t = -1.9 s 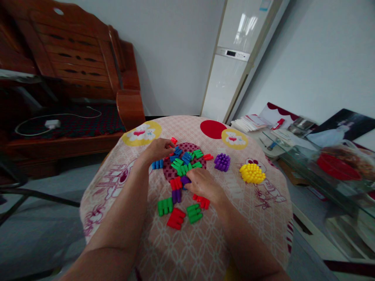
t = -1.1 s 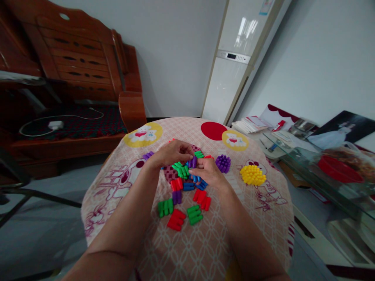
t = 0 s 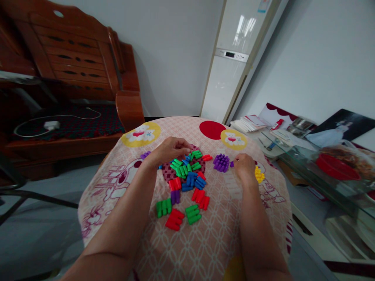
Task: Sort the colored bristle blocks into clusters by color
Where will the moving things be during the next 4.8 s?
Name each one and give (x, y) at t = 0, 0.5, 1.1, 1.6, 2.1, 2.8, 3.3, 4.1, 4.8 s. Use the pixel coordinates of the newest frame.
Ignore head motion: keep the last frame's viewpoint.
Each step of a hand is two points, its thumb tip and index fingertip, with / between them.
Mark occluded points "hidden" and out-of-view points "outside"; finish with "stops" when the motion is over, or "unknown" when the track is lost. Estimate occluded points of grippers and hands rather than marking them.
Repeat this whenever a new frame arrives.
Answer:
purple bristle block: (175, 197) (175, 197) (196, 174) (210, 158) (232, 167) (228, 167) hidden hidden hidden
purple bristle block: (145, 155) (145, 155) (145, 155) (145, 155) (145, 155) (145, 155) (171, 143) (228, 172) (218, 171)
left hand: (192, 152)/(191, 153) (188, 149)/(187, 149) (182, 144)/(181, 144) (184, 145)/(182, 145) (184, 146)/(183, 146) (142, 144)/(141, 144) (173, 148)/(175, 148) (199, 148)/(199, 147) (178, 140)/(179, 138)
right hand: (237, 160)/(235, 162) (229, 157)/(228, 157) (174, 200)/(173, 201) (209, 158)/(209, 161) (237, 166)/(235, 168) (230, 160)/(229, 163) (227, 155)/(225, 158) (233, 171)/(232, 170) (221, 165)/(220, 166)

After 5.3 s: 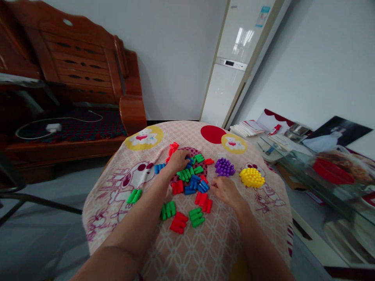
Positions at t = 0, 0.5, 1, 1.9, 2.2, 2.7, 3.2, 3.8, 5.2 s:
blue bristle block: (203, 187) (218, 178) (230, 180) (257, 182) (270, 196) stops
blue bristle block: (195, 183) (195, 183) (195, 183) (210, 185) (218, 182) (224, 183) (265, 187) (273, 205) (274, 205)
left hand: (189, 161)/(192, 159) (214, 175)/(219, 174) (209, 175)/(214, 173) (210, 182)/(213, 181) (216, 179)/(219, 179) (220, 181)/(222, 180) (220, 181)/(223, 180) (219, 181)/(222, 181) (199, 177)/(200, 177)
right hand: (212, 185)/(213, 189) (222, 176)/(219, 182) (231, 176)/(231, 181) (261, 179)/(259, 182) (270, 194)/(270, 196) (231, 184)/(228, 191) (271, 189)/(266, 193) (284, 201)/(279, 207) (244, 192)/(241, 195)

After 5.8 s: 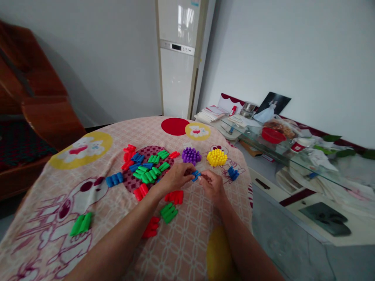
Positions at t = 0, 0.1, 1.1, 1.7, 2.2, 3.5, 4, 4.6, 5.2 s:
blue bristle block: (196, 176) (196, 176) (198, 178) (229, 169) (233, 174) hidden hidden hidden hidden
blue bristle block: (138, 158) (138, 158) (138, 158) (138, 158) hidden (166, 151) (199, 169) (211, 170) (222, 173)
left hand: (194, 177)/(196, 176) (194, 177)/(197, 176) (195, 179)/(199, 178) (183, 166)/(185, 164) (143, 152)/(145, 149) (165, 155)/(165, 153) (197, 167)/(197, 174) (198, 178)/(201, 178) (182, 166)/(185, 165)
right hand: (200, 178)/(198, 179) (200, 178)/(199, 179) (202, 179)/(201, 179) (230, 171)/(230, 172) (228, 170)/(229, 171) (208, 174)/(206, 174) (201, 177)/(201, 168) (216, 172)/(214, 168) (226, 172)/(223, 172)

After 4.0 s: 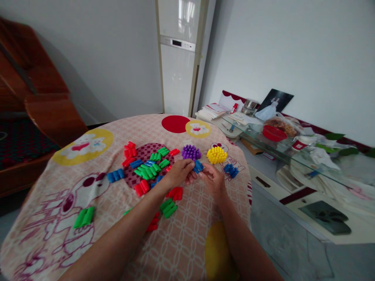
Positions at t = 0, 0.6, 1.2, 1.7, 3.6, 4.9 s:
blue bristle block: (198, 166) (210, 167) (222, 170) (220, 172) hidden hidden
blue bristle block: (136, 164) (136, 164) (136, 164) hidden (230, 173) hidden
blue bristle block: (115, 176) (115, 176) (115, 176) hidden hidden (197, 172)
left hand: (197, 164)/(196, 171) (198, 175)/(201, 175) (181, 163)/(185, 162) (137, 162)/(141, 159) unknown
right hand: (201, 174)/(200, 165) (215, 169)/(214, 166) (226, 170)/(223, 169) (224, 167)/(223, 168) (229, 173)/(230, 174) (200, 176)/(200, 179)

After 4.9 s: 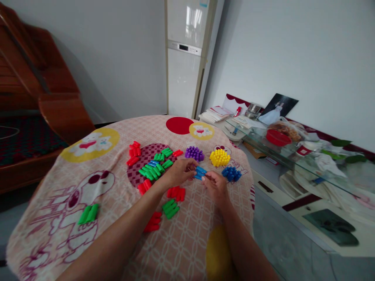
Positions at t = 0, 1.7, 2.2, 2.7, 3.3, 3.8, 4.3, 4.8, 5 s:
blue bristle block: (200, 173) (225, 179) (225, 179) (224, 180) (231, 180) (228, 176) hidden hidden hidden
right hand: (203, 178)/(203, 181) (235, 179)/(236, 183) (235, 180)/(237, 183) (230, 177)/(232, 182) (229, 177)/(230, 179) (227, 177)/(226, 173) (221, 178)/(222, 179) (221, 181)/(222, 178) (221, 181)/(222, 179)

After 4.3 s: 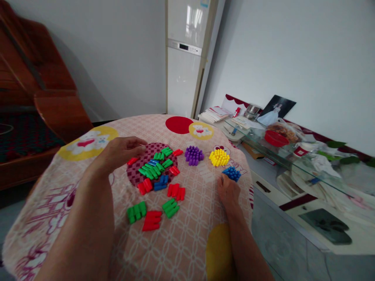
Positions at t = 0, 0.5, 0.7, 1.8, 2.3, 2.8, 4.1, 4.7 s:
blue bristle block: (153, 163) (153, 163) (153, 163) (223, 173) (229, 179) (228, 179) hidden hidden
blue bristle block: (164, 180) (164, 180) (164, 180) (164, 180) (164, 180) (164, 180) (237, 182) (235, 182)
right hand: (220, 178)/(222, 179) (221, 181)/(221, 178) (221, 181)/(221, 179) (223, 180)/(222, 180) (226, 179)/(226, 178) (228, 178)/(228, 176) (234, 183)/(234, 180) (235, 184)/(236, 181)

